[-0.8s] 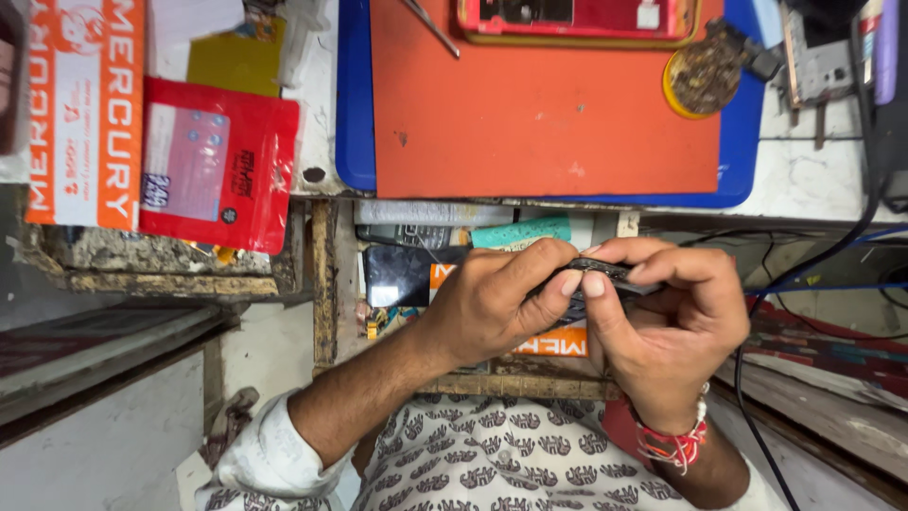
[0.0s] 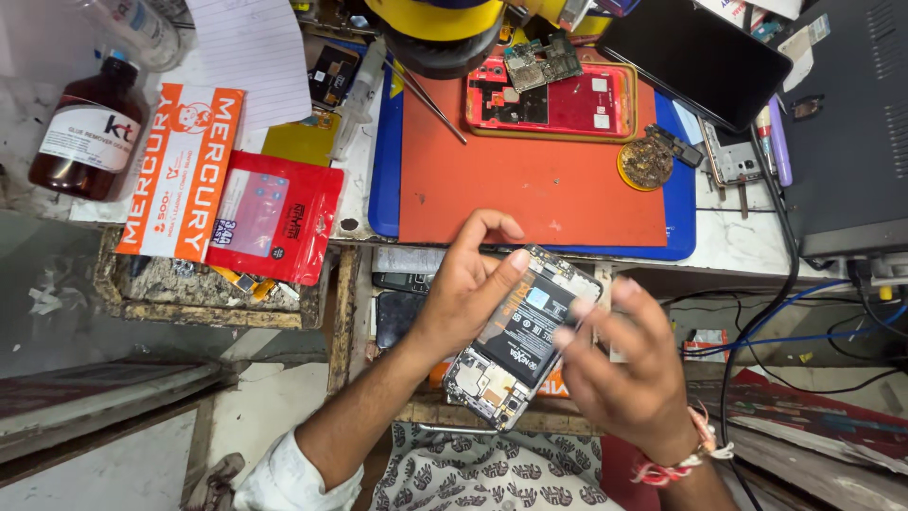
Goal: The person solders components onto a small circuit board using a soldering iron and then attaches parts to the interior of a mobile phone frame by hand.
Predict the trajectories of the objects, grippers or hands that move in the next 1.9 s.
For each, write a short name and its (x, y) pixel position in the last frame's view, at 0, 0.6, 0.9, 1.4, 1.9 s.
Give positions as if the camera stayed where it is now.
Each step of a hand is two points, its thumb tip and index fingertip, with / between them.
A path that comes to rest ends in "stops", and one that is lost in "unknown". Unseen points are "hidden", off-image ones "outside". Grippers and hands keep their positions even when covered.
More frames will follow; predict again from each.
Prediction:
opened phone frame with battery: (522, 335) (572, 277) (554, 222) (496, 216) (537, 199)
left hand: (521, 257)/(517, 236) (463, 159)/(539, 169) (548, 294)/(546, 154) (490, 226)/(517, 158) (530, 213)/(552, 156)
right hand: (563, 350)/(563, 325) (626, 272)/(618, 262) (590, 264)/(597, 239) (602, 326)/(630, 303) (626, 369)/(631, 348)

